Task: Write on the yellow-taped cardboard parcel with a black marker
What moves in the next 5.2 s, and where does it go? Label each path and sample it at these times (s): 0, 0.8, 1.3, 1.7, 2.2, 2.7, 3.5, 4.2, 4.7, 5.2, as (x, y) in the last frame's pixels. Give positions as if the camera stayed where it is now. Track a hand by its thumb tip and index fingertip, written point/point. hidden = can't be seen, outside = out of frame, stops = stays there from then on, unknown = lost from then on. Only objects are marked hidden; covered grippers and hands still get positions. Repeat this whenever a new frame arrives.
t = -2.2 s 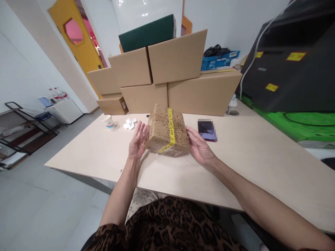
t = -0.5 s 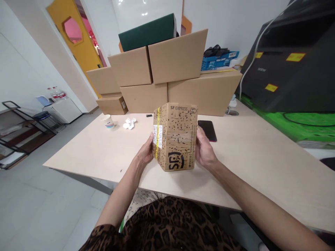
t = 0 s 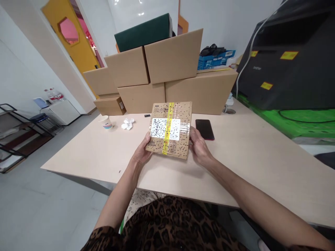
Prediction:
yellow-taped cardboard parcel: (170, 130) (163, 132) (172, 129) (168, 140) (165, 142) (162, 130) (163, 121) (171, 133) (169, 132) (160, 129)
left hand: (150, 135)/(156, 130) (142, 132)/(145, 125) (152, 139)/(156, 130) (153, 143)/(154, 128) (157, 139)/(159, 133) (145, 130)/(152, 134) (167, 136)/(139, 118) (159, 154)/(144, 126) (158, 153)/(143, 124) (153, 149)/(133, 125)
right hand: (190, 128)/(186, 126) (177, 138)/(178, 136) (188, 131)/(179, 131) (186, 139)/(177, 129) (183, 145)/(178, 123) (177, 136)/(170, 132) (167, 148)/(166, 140) (167, 149)/(167, 146) (170, 151)/(169, 149) (195, 139)/(188, 138)

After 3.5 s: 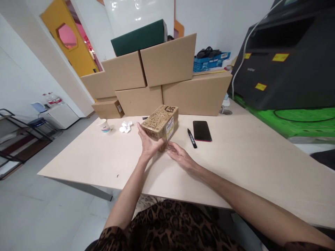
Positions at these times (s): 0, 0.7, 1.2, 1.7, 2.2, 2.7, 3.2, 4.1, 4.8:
yellow-taped cardboard parcel: (161, 123) (169, 135) (167, 135) (158, 132) (163, 132) (163, 129) (164, 130) (166, 133) (166, 134)
black marker: (192, 138) (192, 138) (192, 138) (192, 138) (188, 138) (193, 132) (211, 117) (195, 121) (168, 144)
left hand: (165, 138)/(136, 122) (158, 157)/(141, 130) (156, 156)/(141, 127) (151, 152)/(131, 129) (153, 150)/(138, 124) (154, 147)/(137, 121) (156, 148)/(140, 122) (156, 151)/(142, 125) (157, 152)/(143, 126)
right hand: (165, 151)/(164, 143) (165, 152)/(165, 148) (169, 154)/(167, 152) (193, 141)/(186, 140) (194, 142)/(186, 146) (190, 136)/(188, 136) (211, 118)/(214, 116) (189, 116)/(195, 117) (174, 136)/(176, 139)

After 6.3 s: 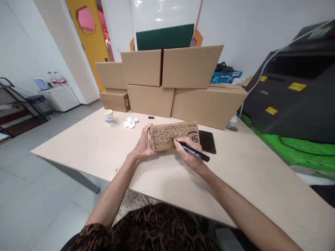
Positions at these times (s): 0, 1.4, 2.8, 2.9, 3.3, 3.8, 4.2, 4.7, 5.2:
black marker: (192, 150) (194, 148) (194, 150) (196, 151) (195, 150) (197, 150) (201, 149) (191, 154) (198, 168)
right hand: (176, 141)/(176, 145) (180, 143)/(181, 148) (177, 143)/(178, 148) (178, 144)/(178, 149) (181, 144)/(183, 151) (181, 143)/(182, 149) (182, 141)/(183, 146) (174, 148)/(174, 151) (194, 161)/(190, 166)

